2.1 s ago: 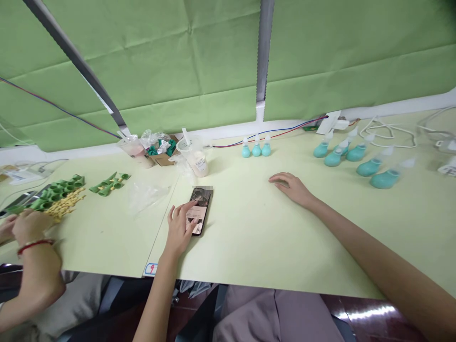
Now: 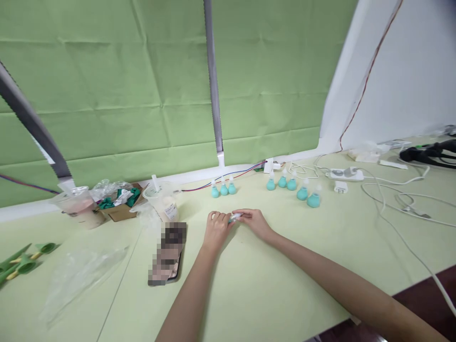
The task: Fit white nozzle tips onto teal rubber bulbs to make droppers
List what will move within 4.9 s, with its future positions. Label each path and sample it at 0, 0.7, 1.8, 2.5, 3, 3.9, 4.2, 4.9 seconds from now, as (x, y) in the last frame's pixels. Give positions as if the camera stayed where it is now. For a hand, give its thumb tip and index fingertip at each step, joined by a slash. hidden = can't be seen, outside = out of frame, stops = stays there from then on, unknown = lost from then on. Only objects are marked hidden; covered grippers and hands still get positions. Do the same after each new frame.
teal rubber bulb: (229, 221) (230, 219) (201, 213) (203, 218) stops
left hand: (233, 221)/(233, 216) (234, 221)/(232, 217) (208, 211)/(200, 205) (235, 220)/(233, 215) (233, 222)/(231, 219) (233, 222)/(232, 219) (233, 222)/(231, 219) (239, 222)/(237, 222)

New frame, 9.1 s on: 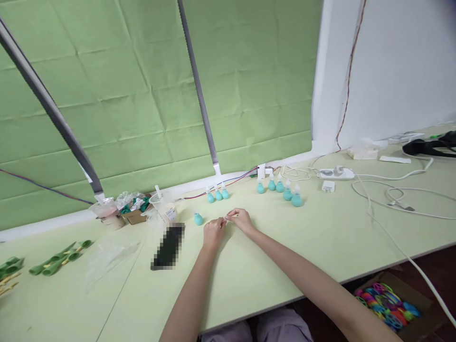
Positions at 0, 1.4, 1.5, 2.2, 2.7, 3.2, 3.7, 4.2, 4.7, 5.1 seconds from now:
teal rubber bulb: (198, 219) (198, 219) (197, 218) (223, 215) stops
left hand: (224, 221)/(224, 223) (205, 212)/(194, 206) (201, 212)/(187, 207) (227, 214)/(227, 211) (227, 213)/(231, 216) (228, 215)/(230, 220) (228, 215)/(231, 219) (228, 215)/(229, 221) (230, 214)/(233, 219) (228, 214)/(231, 217)
right hand: (226, 217)/(227, 218) (233, 217)/(229, 217) (233, 216)/(229, 217) (226, 206)/(222, 201) (232, 208)/(229, 211) (232, 210)/(231, 212) (234, 211)/(231, 213) (233, 211)/(231, 211) stops

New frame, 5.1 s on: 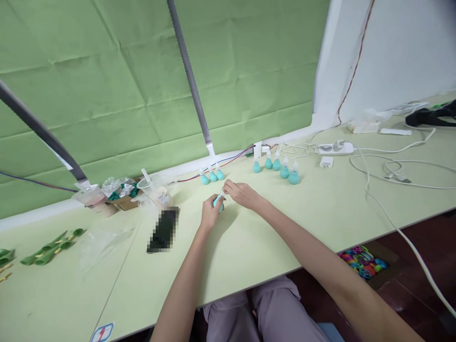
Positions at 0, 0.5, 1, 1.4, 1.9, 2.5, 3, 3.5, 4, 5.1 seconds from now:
teal rubber bulb: (217, 201) (217, 202) (217, 201) (217, 201) (216, 201) (216, 203) (206, 199) (208, 199) (218, 201) (194, 198)
translucent nozzle tip: (222, 194) (222, 193) (223, 194) (222, 194) (221, 193) (223, 198) (210, 189) (212, 189) (224, 192) (236, 192)
left hand: (222, 196)/(226, 199) (222, 197)/(226, 201) (223, 197)/(225, 202) (222, 197)/(225, 201) (221, 196)/(226, 199) (223, 199)/(223, 204) (211, 195)/(213, 199) (213, 195)/(216, 195) (222, 200)/(222, 197) (196, 194)/(195, 193)
right hand: (228, 190)/(227, 192) (229, 190)/(226, 188) (227, 194)/(226, 195) (227, 194)/(225, 194) (227, 194)/(225, 194) (226, 195)/(226, 196) (245, 166)/(246, 167) (241, 194)/(241, 194) (230, 188)/(226, 189) (236, 192)/(229, 187)

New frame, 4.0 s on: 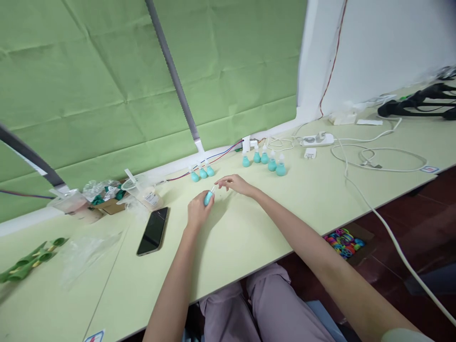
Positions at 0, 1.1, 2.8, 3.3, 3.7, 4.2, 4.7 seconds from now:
teal rubber bulb: (208, 198) (184, 197) (194, 200) (201, 195) (207, 195) (211, 197) (212, 198)
translucent nozzle tip: (214, 188) (226, 188) (227, 188) (212, 184) (213, 189) (215, 196) (217, 195)
left hand: (212, 196)/(212, 194) (185, 193)/(184, 192) (197, 199)/(194, 195) (206, 193)/(208, 193) (212, 195)/(208, 192) (215, 200)/(210, 199) (217, 200)/(212, 199)
right hand: (219, 184)/(216, 185) (226, 187)/(219, 183) (224, 191)/(222, 189) (213, 187)/(210, 177) (213, 191)/(210, 188) (218, 196)/(212, 197) (217, 197)/(213, 197)

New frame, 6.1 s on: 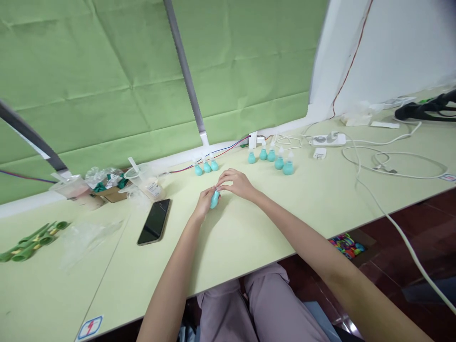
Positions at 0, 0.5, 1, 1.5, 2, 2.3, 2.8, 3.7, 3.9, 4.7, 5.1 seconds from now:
teal rubber bulb: (214, 199) (216, 200) (207, 198) (197, 195) (195, 198) (200, 199) (194, 199) (195, 191) (193, 188) stops
small white nozzle cap: (211, 195) (211, 195) (211, 195) (211, 195) (211, 195) (211, 195) (211, 195) (211, 195) (212, 194) (217, 186) (214, 186)
left hand: (217, 185)/(220, 195) (220, 186)/(222, 193) (210, 183)/(214, 188) (194, 182)/(200, 185) (195, 184)/(199, 190) (200, 184)/(203, 189) (194, 185)/(196, 186) (196, 187)/(186, 178) (211, 195)/(213, 187) (216, 188)/(217, 186) (215, 188)/(214, 185)
right hand: (217, 189)/(216, 187) (217, 190)/(217, 187) (224, 179)/(220, 176) (225, 182)/(221, 182) (224, 184)/(220, 185) (224, 185)/(220, 186) (225, 187)/(220, 188) (224, 189)/(223, 189) (226, 185)/(222, 185) (216, 185)/(221, 186) (217, 184)/(217, 184)

